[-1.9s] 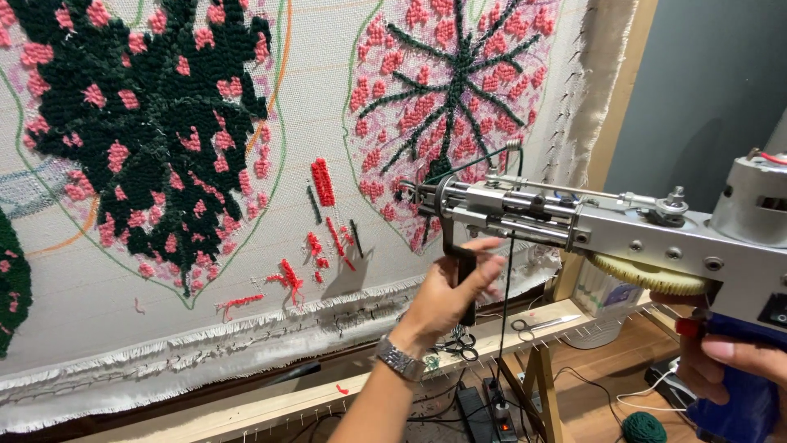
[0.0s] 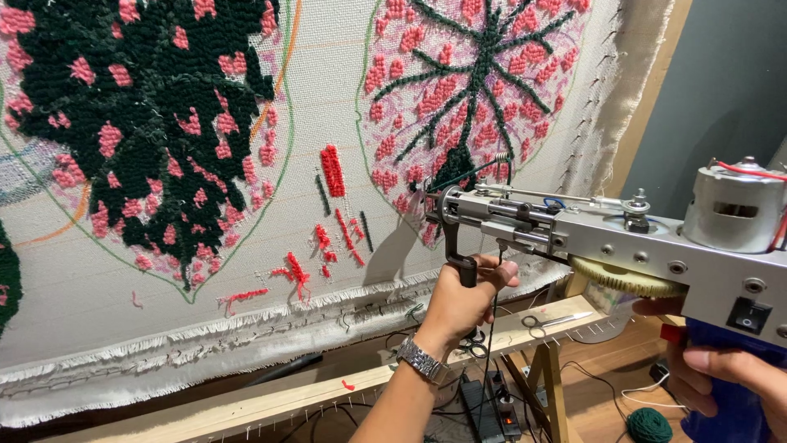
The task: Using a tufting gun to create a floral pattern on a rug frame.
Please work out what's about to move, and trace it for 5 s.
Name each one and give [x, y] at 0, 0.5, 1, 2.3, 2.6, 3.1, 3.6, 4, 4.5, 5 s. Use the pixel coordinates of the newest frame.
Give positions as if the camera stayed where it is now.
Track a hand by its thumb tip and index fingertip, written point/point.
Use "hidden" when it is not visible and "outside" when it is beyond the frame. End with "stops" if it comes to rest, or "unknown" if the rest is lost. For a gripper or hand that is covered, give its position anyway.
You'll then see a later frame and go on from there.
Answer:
silver and blue tufting gun: [652, 255] [644, 256] [637, 253] [586, 238] [624, 244] [681, 253] [668, 253] [647, 251] [613, 247] [582, 237]
dark green yarn strand: [496, 289] [495, 293] [494, 289] [486, 161] [520, 279] [522, 289] [512, 292] [501, 292] [488, 286] [485, 271]
left hand: [512, 267]/[510, 272] [510, 268]/[506, 272] [507, 265]/[503, 270] [463, 245]/[466, 230] [495, 255]/[488, 236] [531, 266]/[525, 264] [526, 276]/[521, 272] [515, 270]/[508, 271] [500, 262]/[496, 262] [484, 249]/[480, 245]

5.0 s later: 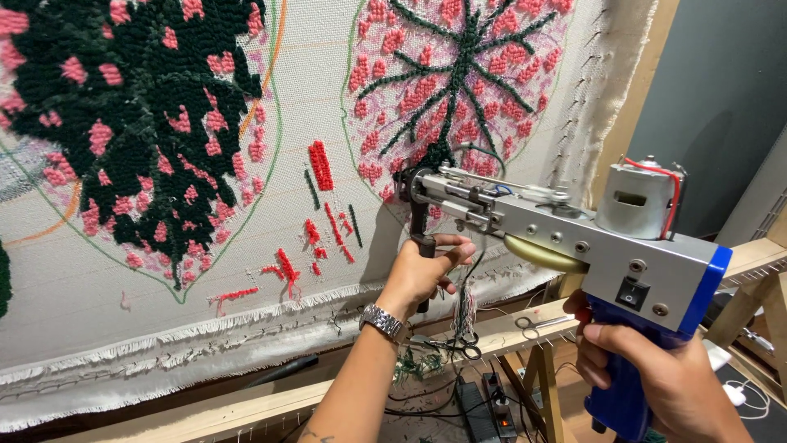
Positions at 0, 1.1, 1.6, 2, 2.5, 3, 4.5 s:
silver and blue tufting gun: [566, 236] [663, 249] [620, 245] [569, 239] [556, 235] [557, 235] [688, 228]
dark green yarn strand: [472, 271] [504, 286] [486, 286] [472, 271] [468, 269] [481, 266] [523, 272]
left hand: [471, 249]/[469, 246] [517, 272]/[514, 274] [503, 267]/[500, 270] [480, 250]/[474, 250] [471, 240]/[468, 235] [471, 236]/[469, 230] [531, 245]/[547, 245]
right hand: [590, 329]/[581, 311] [707, 366]/[676, 335] [665, 351]/[654, 330] [598, 336]/[598, 326] [581, 327]/[574, 317] [580, 331]/[582, 329] [724, 346]/[684, 310]

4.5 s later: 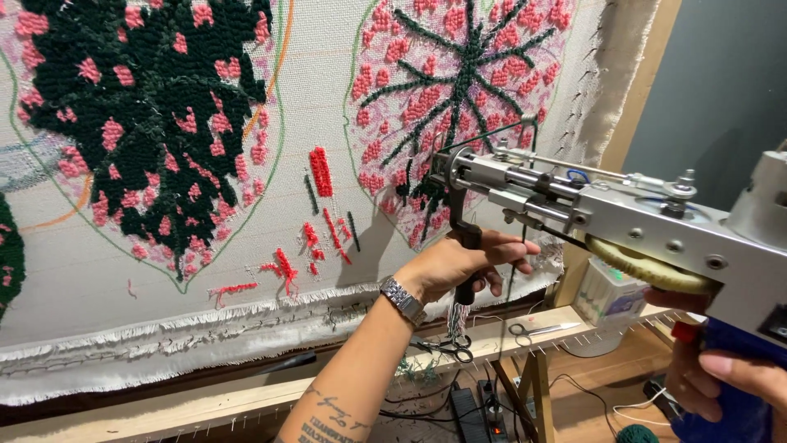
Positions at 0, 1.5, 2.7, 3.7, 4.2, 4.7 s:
silver and blue tufting gun: [670, 240] [566, 241] [556, 227] [680, 226] [661, 235] [637, 247]
dark green yarn strand: [513, 277] [477, 278] [463, 262] [538, 260] [524, 275] [511, 286]
left hand: [517, 251]/[534, 251] [481, 241]/[481, 240] [469, 215]/[466, 212] [536, 236]/[547, 231] [528, 260]/[535, 255] [525, 264]/[529, 261]
right hand: [706, 357]/[671, 321] [592, 339]/[587, 308] [561, 317]/[557, 298] [717, 351]/[684, 340] [698, 354]/[656, 318] [678, 355]/[654, 332]

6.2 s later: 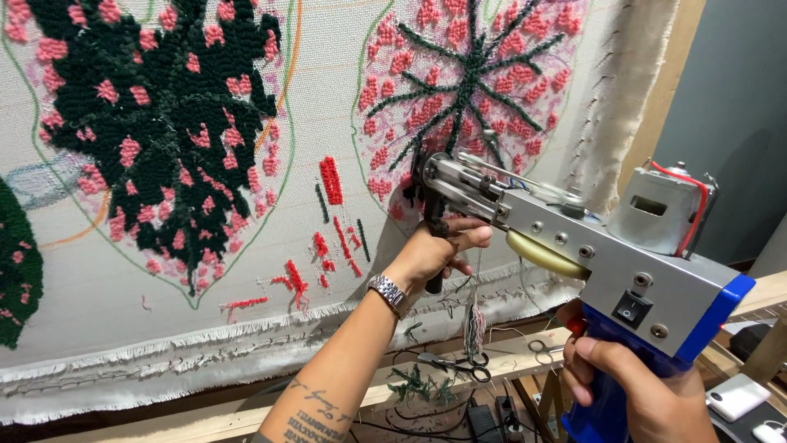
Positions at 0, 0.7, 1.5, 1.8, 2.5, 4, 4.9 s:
silver and blue tufting gun: [572, 240] [591, 231] [692, 246] [727, 245] [757, 241] [493, 203] [596, 257]
dark green yarn strand: [477, 271] [473, 119] [556, 271] [556, 279] [534, 300] [374, 280] [416, 290]
left hand: [485, 231]/[485, 228] [487, 218]/[491, 213] [551, 246]/[564, 241] [566, 249]/[576, 255] [532, 237]/[549, 237] [353, 229]/[370, 229] [418, 236]/[430, 233]
right hand: [584, 343]/[578, 316] [601, 330]/[592, 311] [730, 373]/[700, 341] [764, 376]/[705, 318] [537, 354]/[528, 320] [621, 36]/[621, 54] [491, 195]/[477, 187]

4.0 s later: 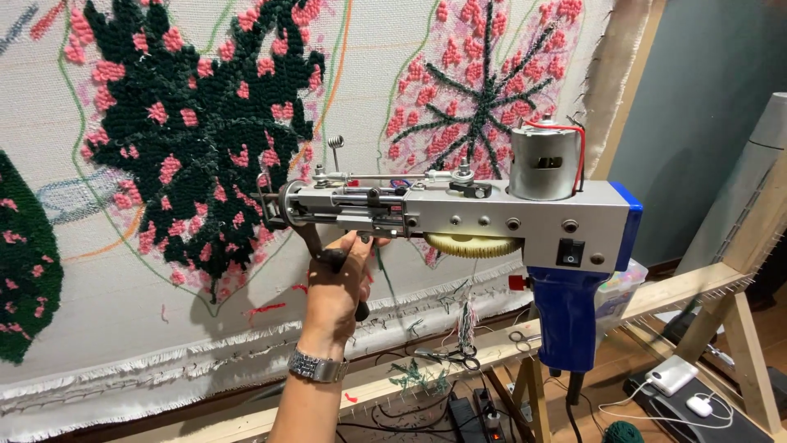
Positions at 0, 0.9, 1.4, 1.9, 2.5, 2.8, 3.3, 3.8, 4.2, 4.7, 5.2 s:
silver and blue tufting gun: [492, 215] [572, 259] [528, 293] [525, 294] [519, 287] [522, 286] [521, 286] [522, 286] [523, 287] [522, 290] [505, 279]
dark green yarn strand: [387, 283] [421, 291] [597, 186] [509, 232] [475, 222] [478, 224] [477, 226] [468, 294] [471, 293] [489, 233] [476, 243]
left hand: [368, 237]/[381, 237] [425, 243]/[431, 240] [391, 257]/[396, 257] [395, 265]/[391, 259] [398, 253]/[394, 249] [400, 253]/[393, 248] [401, 249]/[394, 239] [401, 248]/[394, 244] [404, 249]/[393, 233] [409, 250]/[404, 244] [402, 247]/[394, 245]
right hand: [587, 88]/[584, 100] [487, 208]/[472, 201] [627, 110]/[603, 116] [523, 201]/[515, 208] [460, 198]/[451, 203] [464, 194]/[457, 202] [456, 195]/[448, 205] [457, 188]/[447, 199] [455, 190]/[446, 201] [454, 193]/[439, 191] [454, 209]/[442, 188]

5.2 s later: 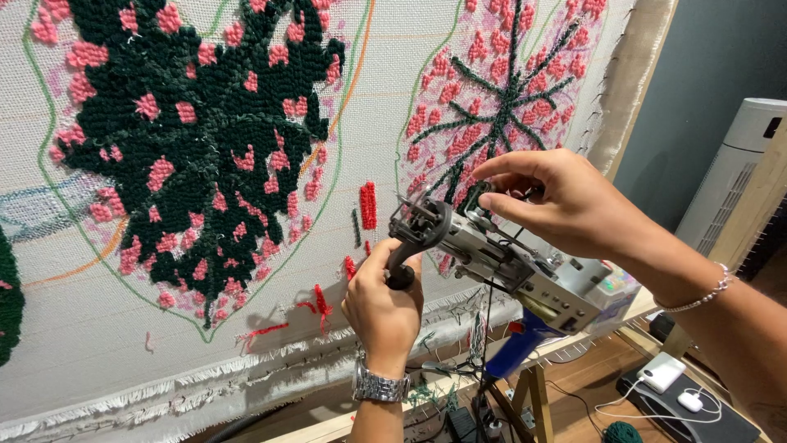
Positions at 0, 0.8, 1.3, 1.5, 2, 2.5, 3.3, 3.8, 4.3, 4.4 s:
silver and blue tufting gun: [535, 281] [521, 378] [485, 398] [479, 399] [472, 408] [461, 408] [450, 402] [452, 399] stops
dark green yarn strand: [510, 242] [477, 242] [471, 273] [475, 284] [461, 285] [447, 281] [437, 280] [440, 277] stops
needle threader with yarn tassel: [477, 341] hidden hidden hidden [481, 336] [496, 337] [475, 342] [452, 330] [482, 351] [477, 333]
left hand: [418, 248]/[408, 245] [427, 270]/[437, 267] [445, 278]/[439, 228] [452, 280]/[460, 245] [439, 278]/[454, 248] [427, 272]/[441, 247] [394, 275]/[430, 245] [412, 268]/[432, 244] [421, 271]/[434, 244] [419, 271]/[433, 244]
right hand: [485, 204]/[468, 181] [479, 143]/[465, 159] [443, 205]/[434, 205] [449, 215]/[439, 217] [492, 249]/[497, 245] [476, 203]/[474, 197] [447, 228]/[452, 232] [445, 234]/[457, 232] [457, 229]/[468, 226] [459, 222]/[467, 217]

